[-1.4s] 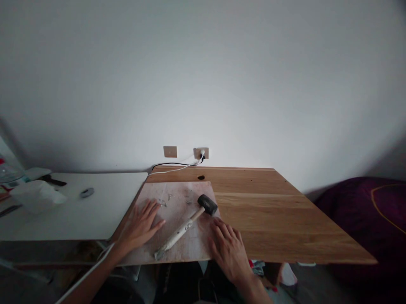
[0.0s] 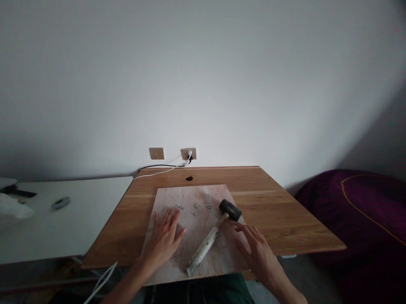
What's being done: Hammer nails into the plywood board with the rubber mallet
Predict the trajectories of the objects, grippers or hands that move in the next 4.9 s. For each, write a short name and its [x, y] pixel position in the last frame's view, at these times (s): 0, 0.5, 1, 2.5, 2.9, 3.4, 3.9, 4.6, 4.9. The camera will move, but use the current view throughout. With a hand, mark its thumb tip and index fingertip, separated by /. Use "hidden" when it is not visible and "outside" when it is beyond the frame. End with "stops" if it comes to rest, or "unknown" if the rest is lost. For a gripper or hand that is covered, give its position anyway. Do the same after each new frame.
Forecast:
rubber mallet with black head and pale handle: [218, 226] [221, 230] [231, 232] [232, 226] [233, 228] [233, 227] stops
left hand: [184, 231]/[182, 212] [179, 230]/[180, 213] [205, 208]/[211, 206] [209, 199]/[210, 198] [206, 210]/[208, 207] [205, 207]/[207, 207] [200, 212]/[203, 211] [194, 203]/[197, 204] [201, 199]/[205, 202]
right hand: [236, 238]/[231, 227] [217, 225]/[216, 234] [226, 224]/[227, 231] [230, 221]/[230, 232] [229, 223]/[230, 233] [229, 224]/[229, 232] [229, 225]/[229, 234] [229, 223]/[228, 231] [229, 223]/[228, 230]

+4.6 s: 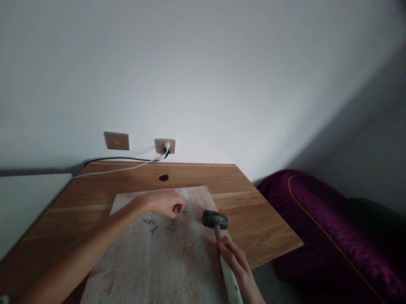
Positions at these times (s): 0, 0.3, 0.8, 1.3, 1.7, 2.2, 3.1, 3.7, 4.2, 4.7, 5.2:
rubber mallet with black head and pale handle: [221, 242] [220, 242] [220, 243] [219, 241] [219, 241] [220, 241] [220, 241] [223, 241] [228, 223] [219, 221] [218, 220]
small metal nail: hidden [189, 206] [189, 207] [197, 190] [198, 187] [199, 190] [198, 190] [199, 191] [200, 191] [198, 196] hidden
left hand: [173, 215]/[177, 216] [183, 209]/[188, 212] [184, 211]/[188, 214] [194, 196]/[196, 196] [196, 194]/[197, 193] [198, 197]/[198, 196] [195, 198]/[196, 197] [197, 200]/[197, 198] [195, 201]/[197, 199] [195, 203]/[199, 199] [190, 213]/[185, 194]
right hand: [223, 245]/[218, 252] [222, 245]/[217, 250] [221, 246]/[216, 252] [220, 245]/[216, 250] [222, 246]/[216, 250] [221, 248]/[215, 250] [222, 245]/[216, 254] [228, 235]/[219, 239] [224, 227]/[217, 214] [215, 226]/[213, 226] [216, 222]/[213, 219]

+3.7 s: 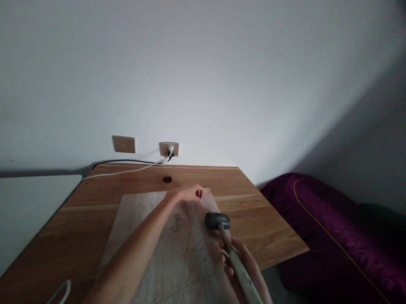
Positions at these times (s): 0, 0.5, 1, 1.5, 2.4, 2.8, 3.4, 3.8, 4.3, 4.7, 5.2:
rubber mallet with black head and pale handle: [226, 242] [230, 225] [221, 222] [221, 222] [213, 191] [217, 185] [220, 182] [219, 183] [217, 185] [213, 185] [213, 185]
pale plywood board: [169, 243] [169, 243] [169, 243] [176, 246] [179, 208] [184, 207] [178, 205] stops
small metal nail: [202, 193] [203, 193] [201, 198] hidden hidden hidden [199, 177] stops
left hand: [200, 202]/[200, 200] [198, 203]/[200, 201] [198, 205]/[202, 201] [193, 215]/[189, 196] [191, 186]/[189, 176] [191, 184]/[189, 176] [199, 179]/[200, 172] stops
right hand: [230, 237]/[222, 240] [226, 228]/[220, 216] [217, 228]/[216, 228] [218, 224]/[215, 221] [210, 194]/[208, 194] [214, 189]/[213, 188] [216, 186]/[217, 186] [215, 187]/[217, 187] [213, 188]/[213, 188] [211, 190]/[208, 185] [211, 190]/[208, 184]

